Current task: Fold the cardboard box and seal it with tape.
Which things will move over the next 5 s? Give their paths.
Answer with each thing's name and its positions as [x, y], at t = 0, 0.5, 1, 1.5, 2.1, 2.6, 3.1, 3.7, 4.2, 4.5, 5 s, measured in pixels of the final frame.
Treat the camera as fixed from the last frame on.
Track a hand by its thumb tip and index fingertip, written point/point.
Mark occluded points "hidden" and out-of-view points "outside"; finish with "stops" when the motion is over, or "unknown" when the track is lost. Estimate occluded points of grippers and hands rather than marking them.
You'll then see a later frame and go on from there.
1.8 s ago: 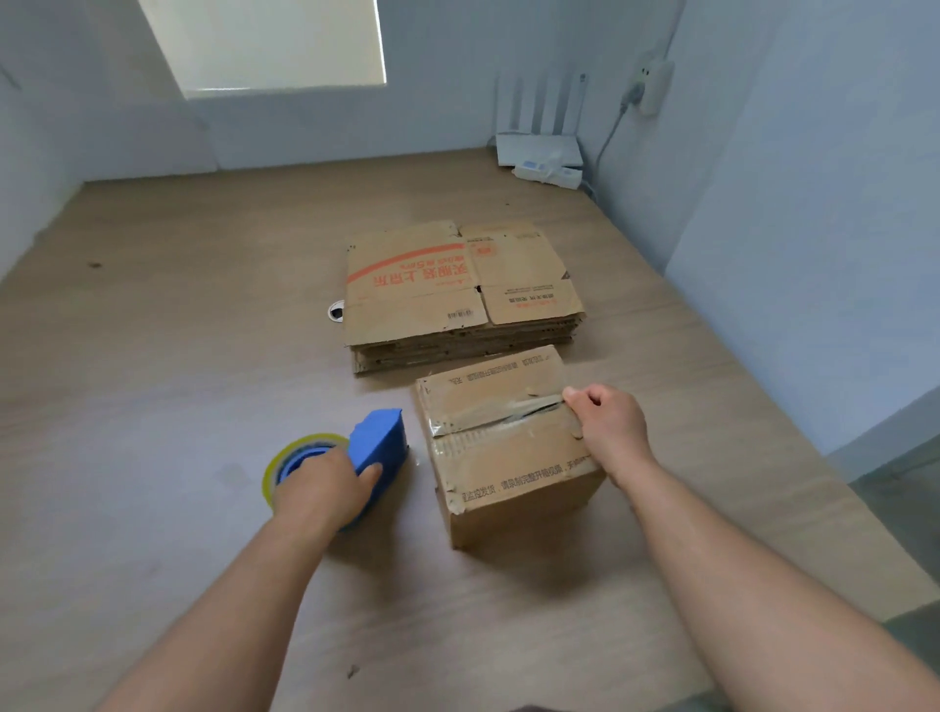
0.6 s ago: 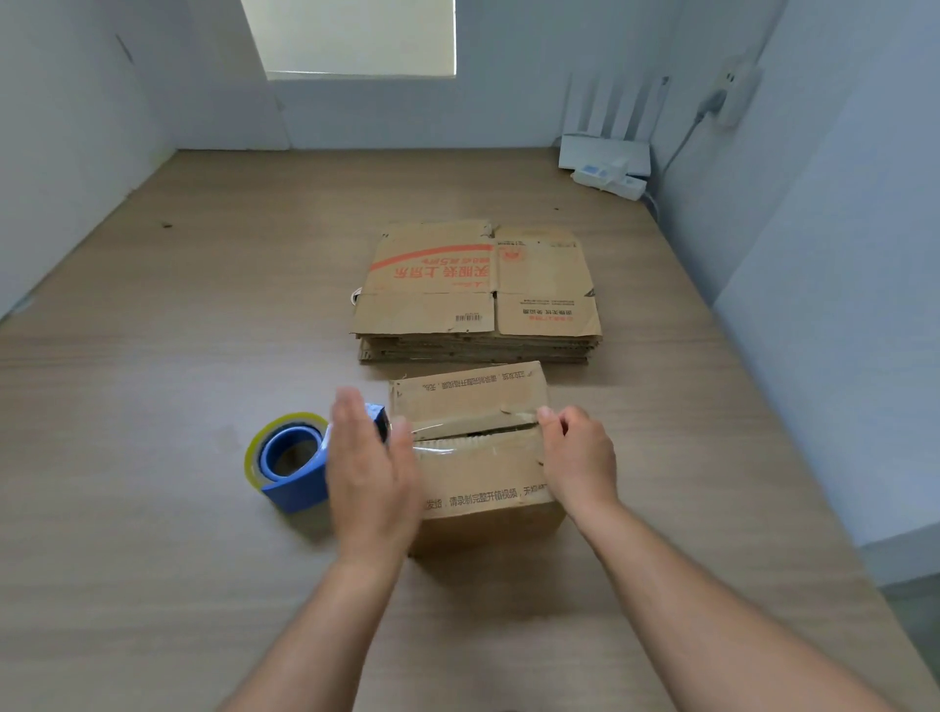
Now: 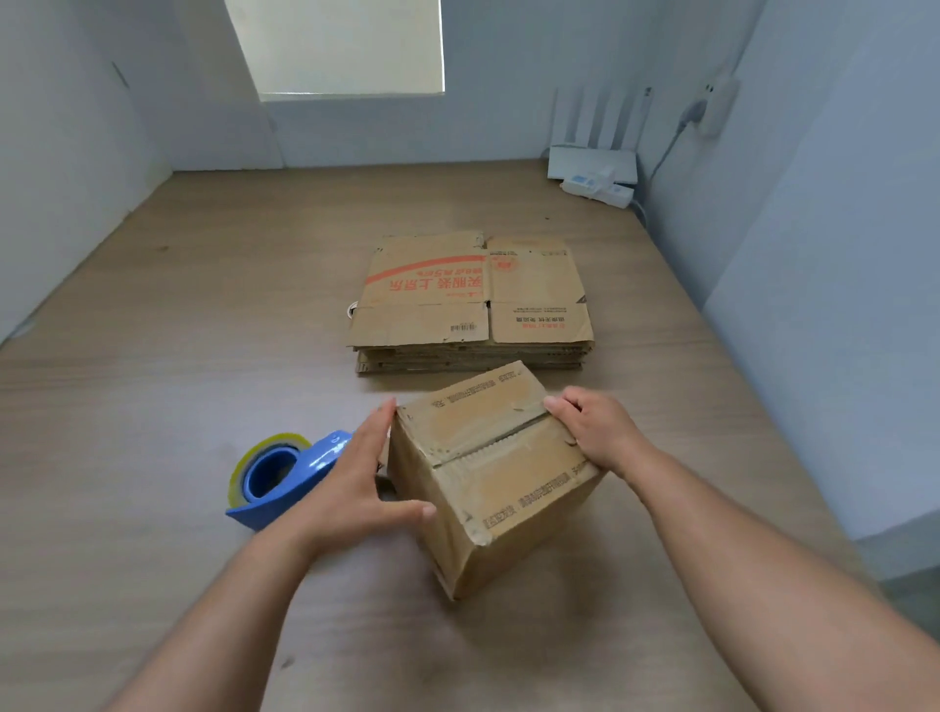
small brown cardboard box: [492, 470] [507, 459] [514, 445] [506, 437] [526, 443] [552, 440] [483, 440] [482, 450] stops
blue tape dispenser with yellowish tape roll: [289, 479] [289, 479] [289, 479] [289, 479] [289, 479] [289, 479] [289, 479] [275, 500] [300, 473] [341, 430] [386, 484]
left hand: [440, 506]/[391, 391] [501, 515]/[455, 417] [504, 488]/[452, 416] [497, 494]/[483, 439] [475, 427]/[450, 441] [544, 434]/[498, 416] [467, 500]/[447, 435] [378, 504]/[313, 469] [346, 489]/[307, 473] [365, 484]/[359, 417] [401, 522]/[411, 453]
right hand: [546, 396]/[562, 423] [510, 372]/[512, 353] [503, 491]/[502, 479] [522, 502]/[523, 474] [561, 495]/[552, 464] [595, 485]/[584, 461] [499, 504]/[507, 470] [513, 463]/[521, 425] [509, 452]/[505, 436] [434, 426]/[430, 395] [469, 408]/[469, 426]

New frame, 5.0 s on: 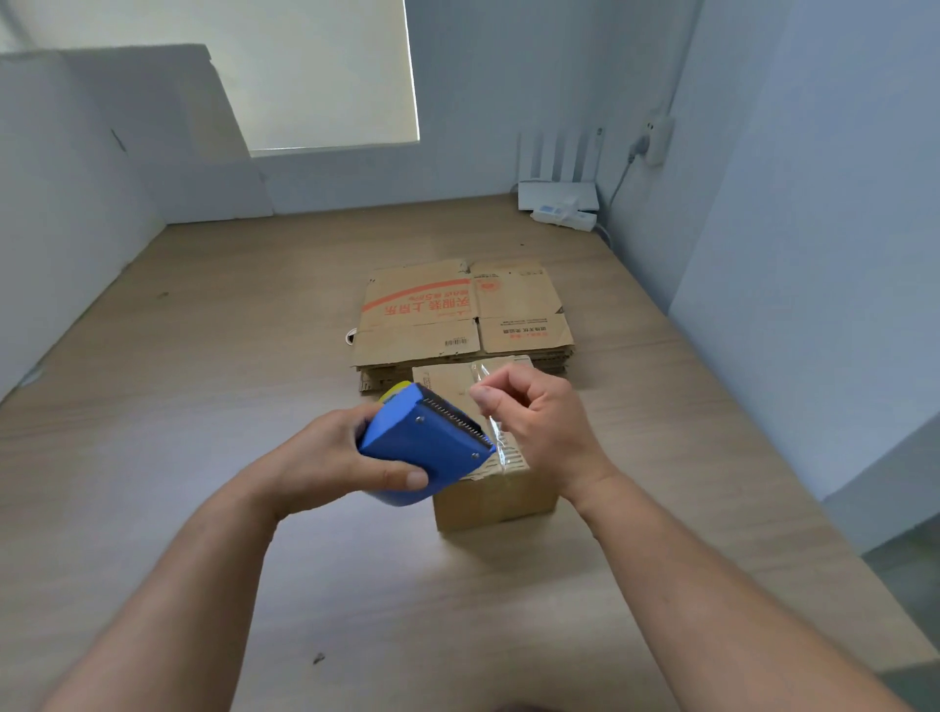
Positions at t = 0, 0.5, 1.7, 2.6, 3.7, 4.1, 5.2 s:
blue tape dispenser with yellowish tape roll: [419, 442] [363, 469] [343, 496] [304, 512] [333, 535] stops
left hand: [429, 481]/[429, 434] [378, 467]/[368, 477] [385, 472]/[350, 494] [364, 481]/[335, 479] [447, 447]/[423, 449] [448, 437]/[411, 410] [457, 457]/[427, 409]
right hand: [475, 393]/[476, 406] [571, 405]/[568, 430] [598, 494]/[596, 516] [440, 460]/[524, 407] [500, 443]/[553, 418] [528, 433]/[547, 396] [538, 463]/[557, 480]

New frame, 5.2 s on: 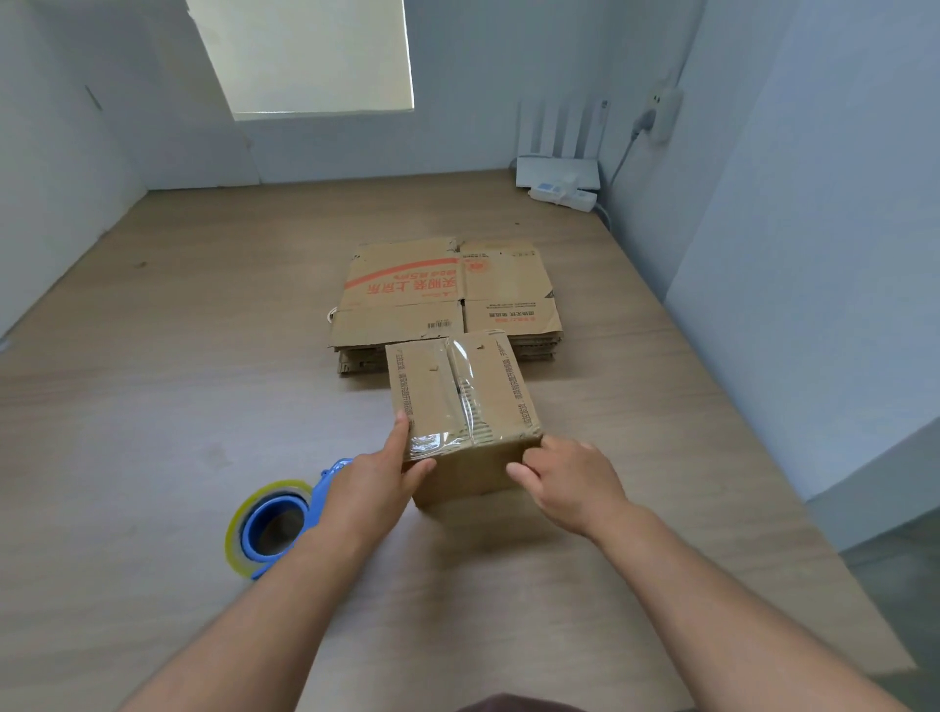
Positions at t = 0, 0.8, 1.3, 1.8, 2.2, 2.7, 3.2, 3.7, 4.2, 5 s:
small brown cardboard box: [464, 415] [459, 407] [502, 417] [532, 440] [522, 433] [484, 434] [476, 438] stops
blue tape dispenser with yellowish tape roll: [291, 521] [291, 521] [291, 521] [291, 521] [291, 521] [291, 521] [300, 515] [320, 487] [353, 457] [369, 424]
left hand: [428, 447]/[400, 396] [408, 453]/[409, 407] [474, 456]/[476, 425] [461, 427]/[422, 411] [510, 469]/[432, 371] [448, 444]/[420, 433] [368, 495]/[305, 499] [356, 497]/[326, 495] [362, 492]/[361, 459] [382, 491]/[367, 406]
right hand: [512, 456]/[534, 473] [529, 437]/[531, 435] [516, 420]/[561, 373] [584, 400]/[606, 405] [557, 430]/[577, 440] [511, 416]/[524, 399] [518, 412]/[528, 389] [511, 409]/[545, 382] [407, 426]/[386, 420] [449, 392]/[432, 377]

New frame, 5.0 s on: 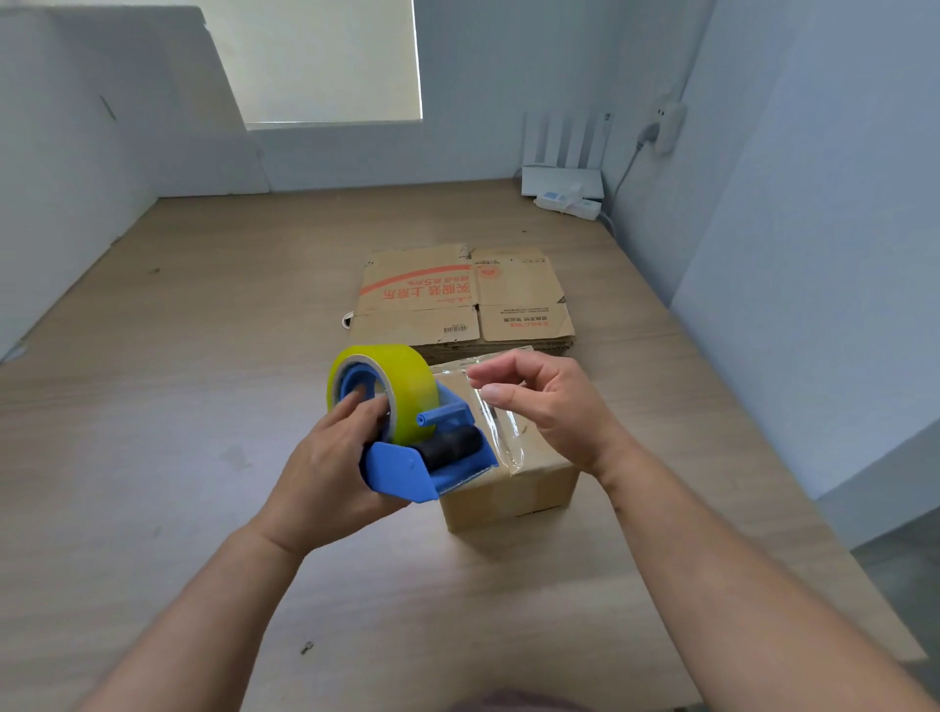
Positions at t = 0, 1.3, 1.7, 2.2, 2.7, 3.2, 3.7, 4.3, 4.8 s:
blue tape dispenser with yellowish tape roll: [407, 421] [418, 420] [429, 426] [440, 450] [345, 470] [322, 490] [299, 508] [361, 507] [341, 509]
left hand: [420, 486]/[401, 406] [432, 501]/[415, 425] [439, 486]/[433, 420] [441, 491]/[447, 447] [355, 483]/[356, 479] [355, 486]/[333, 501] [362, 479]/[310, 512] [417, 482]/[365, 497] [400, 495]/[360, 489]
right hand: [483, 391]/[469, 376] [498, 410]/[482, 390] [499, 424]/[477, 362] [481, 393]/[490, 397] [515, 381]/[526, 398] [603, 416]/[611, 436] [587, 433]/[596, 449] [604, 461]/[601, 474] [531, 426]/[576, 419]

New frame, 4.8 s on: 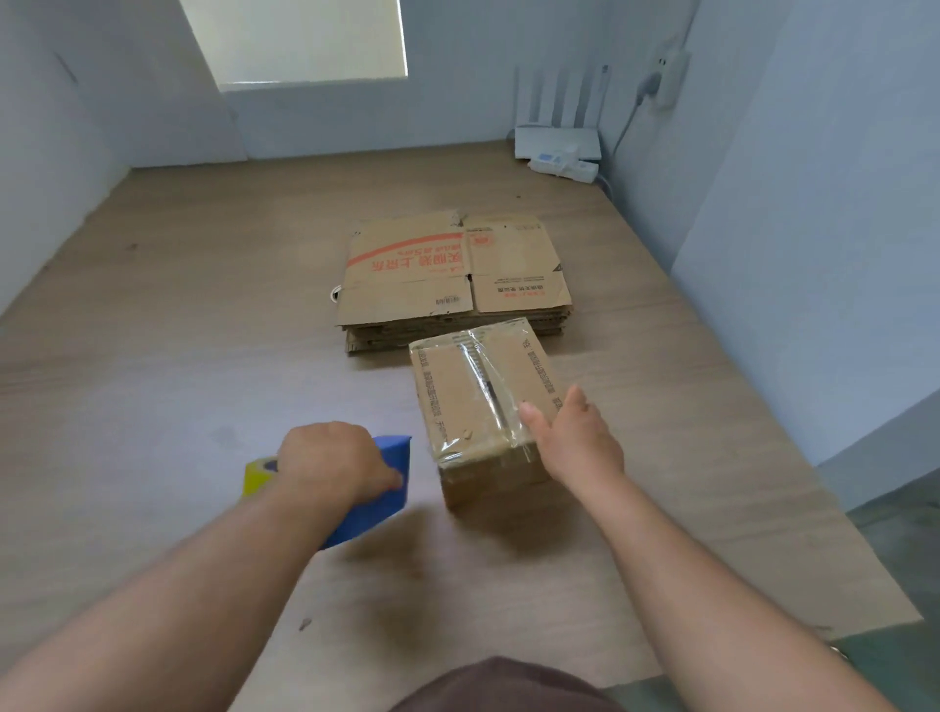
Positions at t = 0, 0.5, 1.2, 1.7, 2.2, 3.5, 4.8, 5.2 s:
small brown cardboard box: [488, 411] [484, 411] [489, 409] [497, 409] [497, 406] [487, 375] [496, 387] [517, 434]
left hand: [393, 472]/[352, 468] [358, 473]/[326, 487] [427, 428]/[425, 415] [483, 447]/[440, 391] [425, 444]/[414, 406] [430, 415]/[431, 383] [450, 388]/[416, 375] [446, 365]/[444, 401]
right hand: [527, 400]/[573, 391] [529, 393]/[578, 384] [558, 397]/[557, 424] [523, 444]/[533, 368] [545, 443]/[549, 383] [554, 420]/[546, 390] [540, 342]/[559, 346] [546, 343]/[546, 385]

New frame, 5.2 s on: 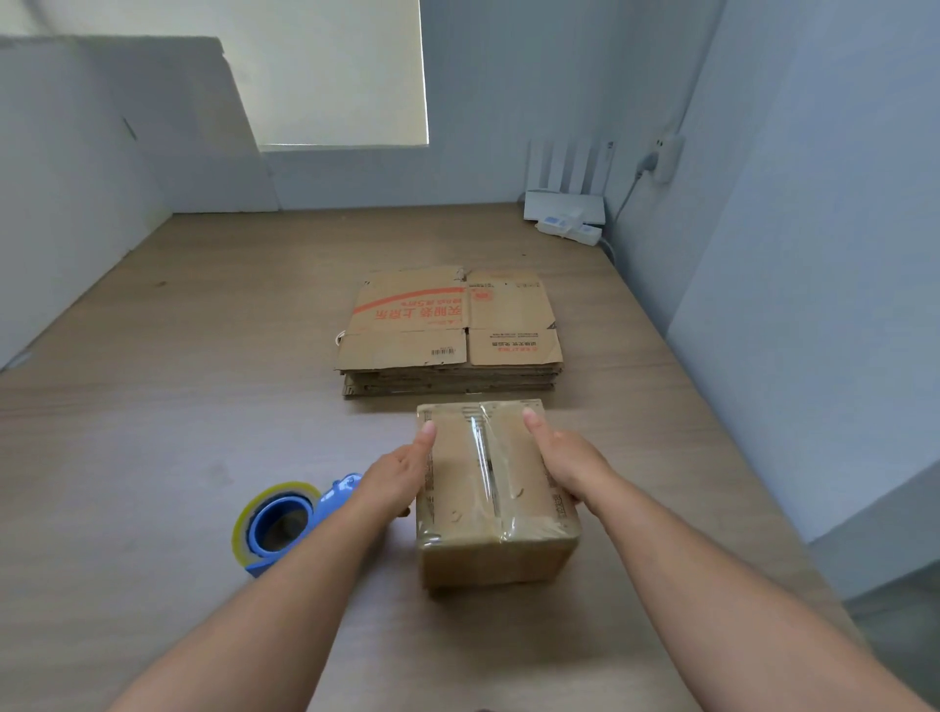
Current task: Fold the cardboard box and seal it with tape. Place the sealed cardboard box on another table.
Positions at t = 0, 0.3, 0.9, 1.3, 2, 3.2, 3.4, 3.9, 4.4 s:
small brown cardboard box: [492, 490] [486, 393] [477, 441] [480, 427] [473, 452] [461, 471] [451, 477] [447, 530] outside
left hand: [428, 417]/[427, 451] [373, 352]/[420, 390] [378, 397]/[408, 439] [415, 412]/[421, 432] [497, 434]/[460, 435] [423, 463]/[373, 403] [383, 459]/[373, 499] [324, 587]/[336, 612] outside
right hand: [527, 401]/[531, 440] [583, 330]/[538, 368] [544, 368]/[540, 417] [530, 401]/[540, 419] [518, 423]/[517, 374] [490, 487]/[541, 468] [529, 491]/[543, 513] [558, 494]/[578, 537] outside

